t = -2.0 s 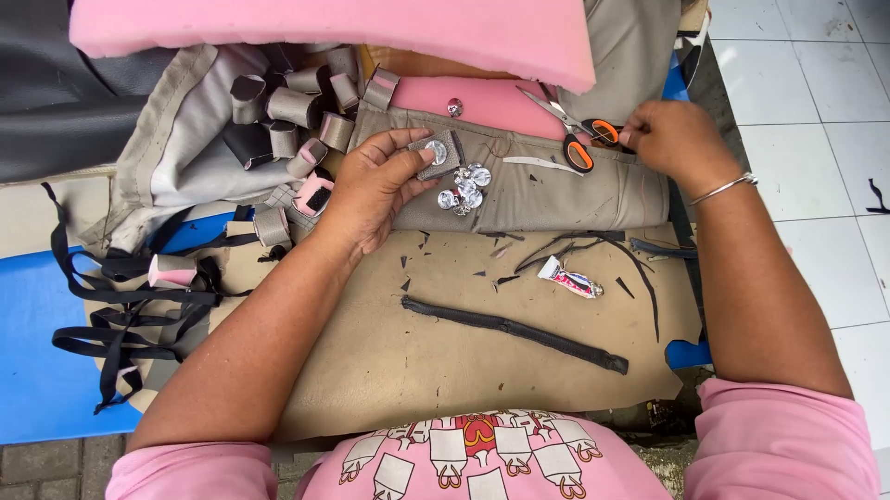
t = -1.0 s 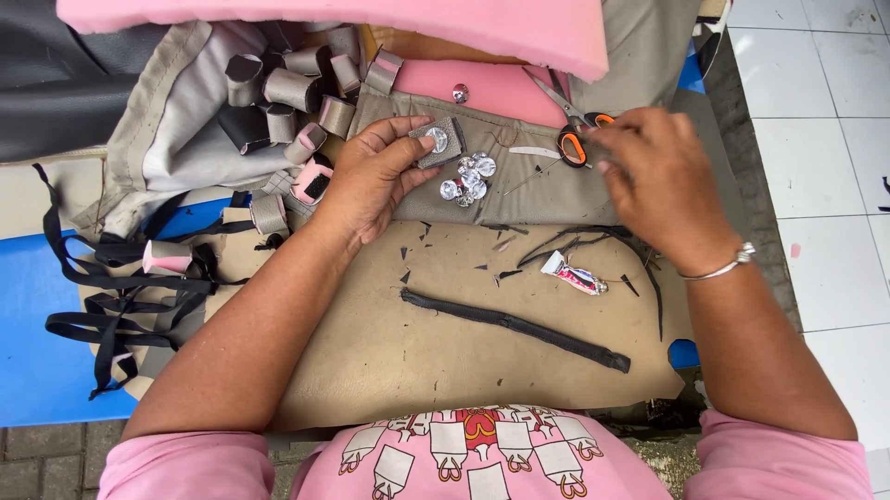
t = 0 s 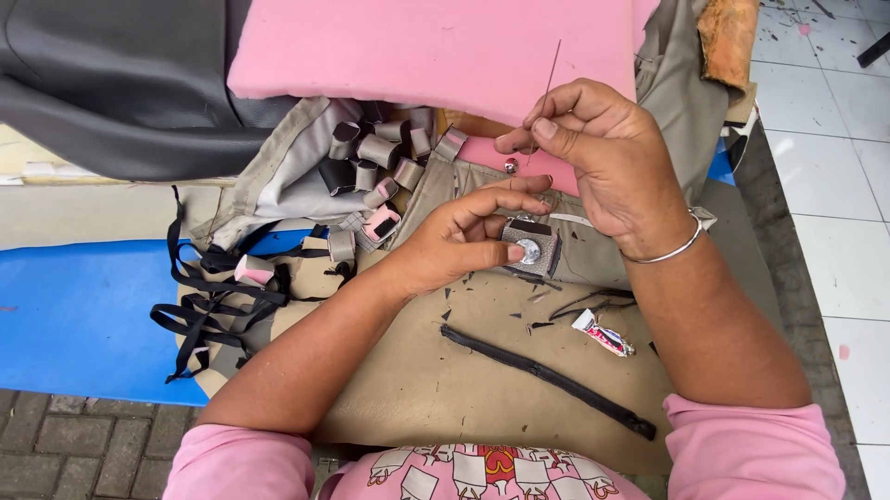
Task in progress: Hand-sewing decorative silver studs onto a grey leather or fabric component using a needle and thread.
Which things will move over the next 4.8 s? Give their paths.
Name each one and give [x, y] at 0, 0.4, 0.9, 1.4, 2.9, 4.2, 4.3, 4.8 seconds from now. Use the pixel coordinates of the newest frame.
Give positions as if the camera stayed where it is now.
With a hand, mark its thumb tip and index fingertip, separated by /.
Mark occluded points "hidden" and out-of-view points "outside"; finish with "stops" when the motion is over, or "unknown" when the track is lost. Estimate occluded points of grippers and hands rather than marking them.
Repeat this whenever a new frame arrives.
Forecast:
grey leather loop with silver stud: [528, 249] [522, 260] [494, 272] [481, 246] [472, 128] [513, 147] [514, 149] [514, 154]
long sewing needle with thread: [549, 83] [572, 65] hidden hidden [528, 172] [545, 153] stops
left hand: [520, 253]/[541, 211] [514, 263]/[539, 232] [485, 271]/[511, 245] [476, 246]/[499, 220] [463, 123]/[463, 97] [503, 132]/[519, 136] [504, 133]/[522, 139] [505, 138]/[522, 152]
right hand: [536, 126]/[538, 121] [561, 114]/[559, 102] [698, 53]/[705, 38] [504, 207]/[492, 182] [548, 188]/[540, 166] [574, 174]/[563, 171] [573, 174]/[562, 171] [566, 176]/[559, 171]

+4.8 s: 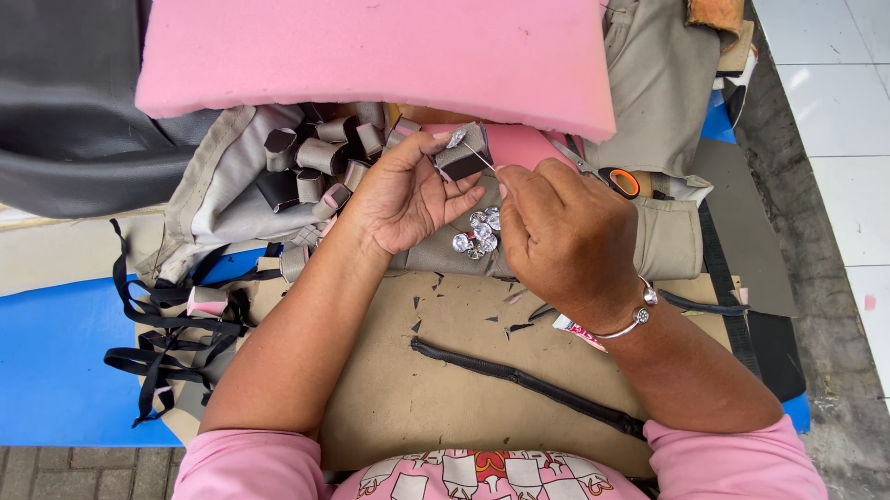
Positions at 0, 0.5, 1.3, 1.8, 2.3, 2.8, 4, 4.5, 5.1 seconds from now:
grey leather loop with silver stud: [462, 151] [465, 159] [466, 162] [466, 153] [469, 144] [477, 145] [506, 208] [486, 193] [440, 150]
long sewing needle with thread: [485, 162] [493, 168] [487, 169] [490, 165] [489, 159] [466, 119] [547, 109] [703, 41] [576, 120]
left hand: [447, 135]/[471, 147] [451, 142]/[469, 154] [452, 144]/[479, 163] [458, 144]/[472, 143] [466, 147]/[451, 106] [476, 153]/[453, 106] [506, 213]/[502, 148] [490, 201]/[478, 138] [435, 142]/[417, 114]
right hand: [509, 180]/[501, 175] [512, 185]/[506, 182] [515, 185]/[508, 183] [509, 185]/[501, 175] [495, 169]/[503, 174] [494, 167]/[495, 182] [522, 146]/[520, 146] [690, 56]/[684, 70] [731, 221]/[708, 222]

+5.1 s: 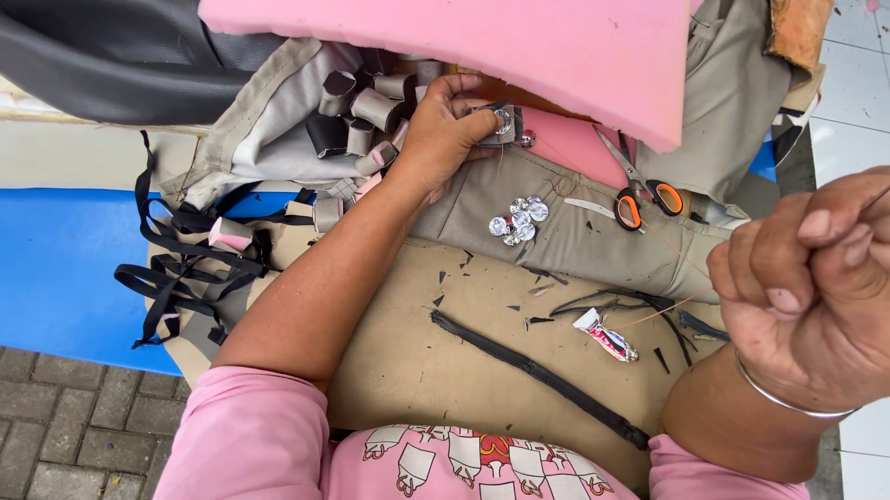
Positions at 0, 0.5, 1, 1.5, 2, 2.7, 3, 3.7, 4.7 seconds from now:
grey leather loop with silver stud: [498, 125] [509, 137] [498, 131] [482, 115] [489, 123] [490, 131] [491, 134] [496, 137] [504, 148]
long sewing needle with thread: [676, 116] [572, 154] [506, 165] [498, 159] [501, 163] [507, 170] [508, 169] [512, 172] [515, 174]
left hand: [497, 116]/[481, 84] [507, 127]/[491, 109] [501, 128]/[481, 102] [476, 108]/[456, 88] [485, 116]/[463, 97] [485, 127]/[470, 104] [487, 131]/[472, 111] [490, 133]/[473, 113] [505, 148]/[484, 122]
right hand: [846, 242]/[811, 241] [582, 203]/[569, 208] [524, 219]/[509, 201] [513, 204]/[504, 193] [520, 203]/[507, 191] [527, 196]/[516, 184] [530, 192]/[518, 184] [533, 195]/[527, 177] [535, 187]/[541, 172]

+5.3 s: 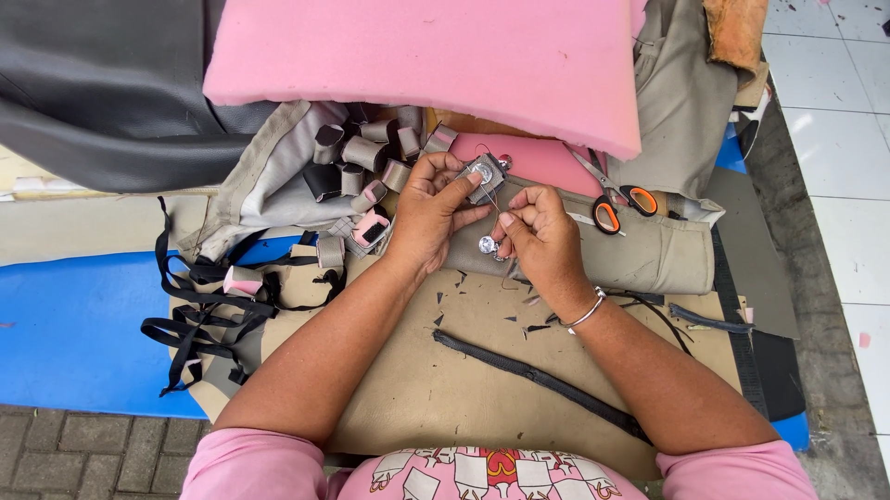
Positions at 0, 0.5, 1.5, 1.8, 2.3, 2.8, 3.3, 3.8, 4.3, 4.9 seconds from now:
grey leather loop with silver stud: [483, 176] [482, 175] [489, 187] [493, 196] [499, 195] [495, 191] [491, 192] [489, 191] [495, 205] [504, 218]
long sewing needle with thread: [494, 201] [492, 194] [479, 188] [477, 182] [480, 183] [485, 198] [480, 199] [489, 217] [486, 202] [672, 77]
left hand: [476, 176]/[459, 166] [477, 172]/[461, 166] [486, 183]/[472, 176] [494, 191]/[478, 179] [499, 194]/[478, 178] [494, 189]/[475, 174] [492, 189]/[471, 175] [491, 187]/[477, 174] [509, 221]/[484, 169] [513, 232]/[496, 182]
right hand: [507, 215]/[512, 205] [506, 216]/[513, 204] [503, 217]/[516, 200] [504, 217]/[514, 194] [507, 218]/[508, 186] [504, 217]/[500, 193] [504, 218]/[492, 197] [519, 215]/[506, 204] [490, 198]/[496, 188] [670, 82]/[671, 93]

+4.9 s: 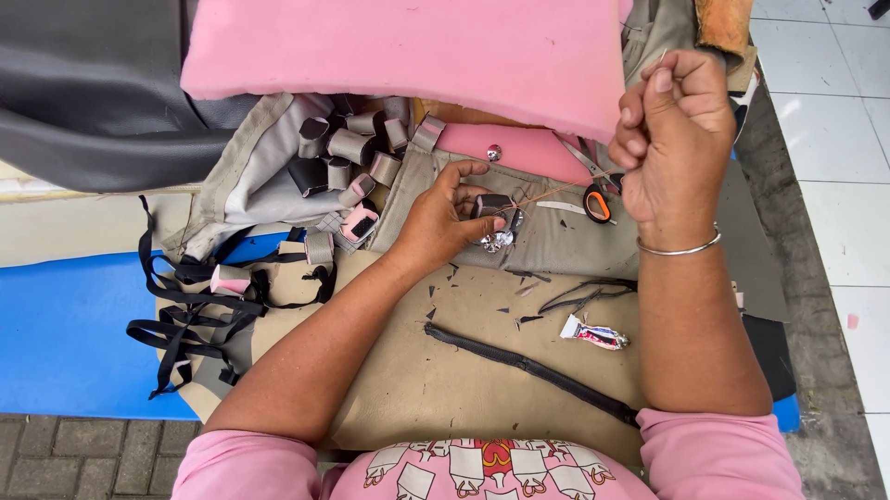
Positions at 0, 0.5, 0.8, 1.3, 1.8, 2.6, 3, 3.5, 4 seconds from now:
grey leather loop with silver stud: [494, 210] [486, 200] [483, 189] [480, 189] [477, 187] [479, 183] [482, 188] [473, 181] [467, 179]
long sewing needle with thread: [659, 61] [765, 34] [702, 64] [620, 102] [558, 131] hidden hidden hidden hidden
left hand: [503, 224]/[485, 173] [488, 207]/[471, 165] [491, 197]/[470, 163] [489, 193]/[470, 164] [484, 189]/[469, 160] [482, 186]/[471, 164] [486, 190]/[475, 167] [472, 184]/[466, 163] [467, 181]/[455, 158]
right hand: [657, 67]/[659, 77] [733, 61]/[727, 46] [531, 171]/[539, 146] [500, 185]/[507, 166] [545, 142]/[544, 140] [513, 178]/[507, 135] [528, 150]/[530, 157] [576, 121]/[576, 127] [680, 73]/[682, 82]

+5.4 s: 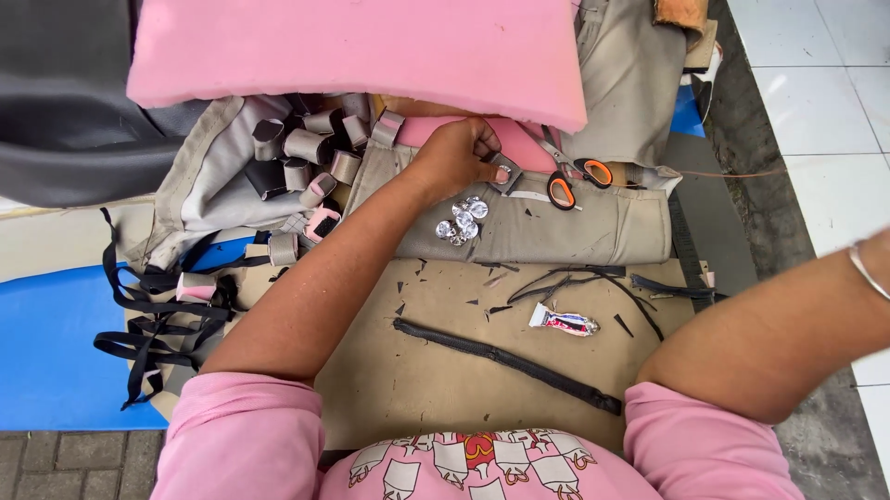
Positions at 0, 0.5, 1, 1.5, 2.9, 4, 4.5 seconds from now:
round silver stud: hidden hidden hidden hidden [471, 169] [460, 155] [441, 159]
left hand: [505, 180]/[494, 153] [506, 159]/[521, 151] [467, 139]/[482, 130] [452, 147]/[463, 134] [367, 142]/[333, 129] [430, 159]/[394, 144] [426, 174]/[411, 141]

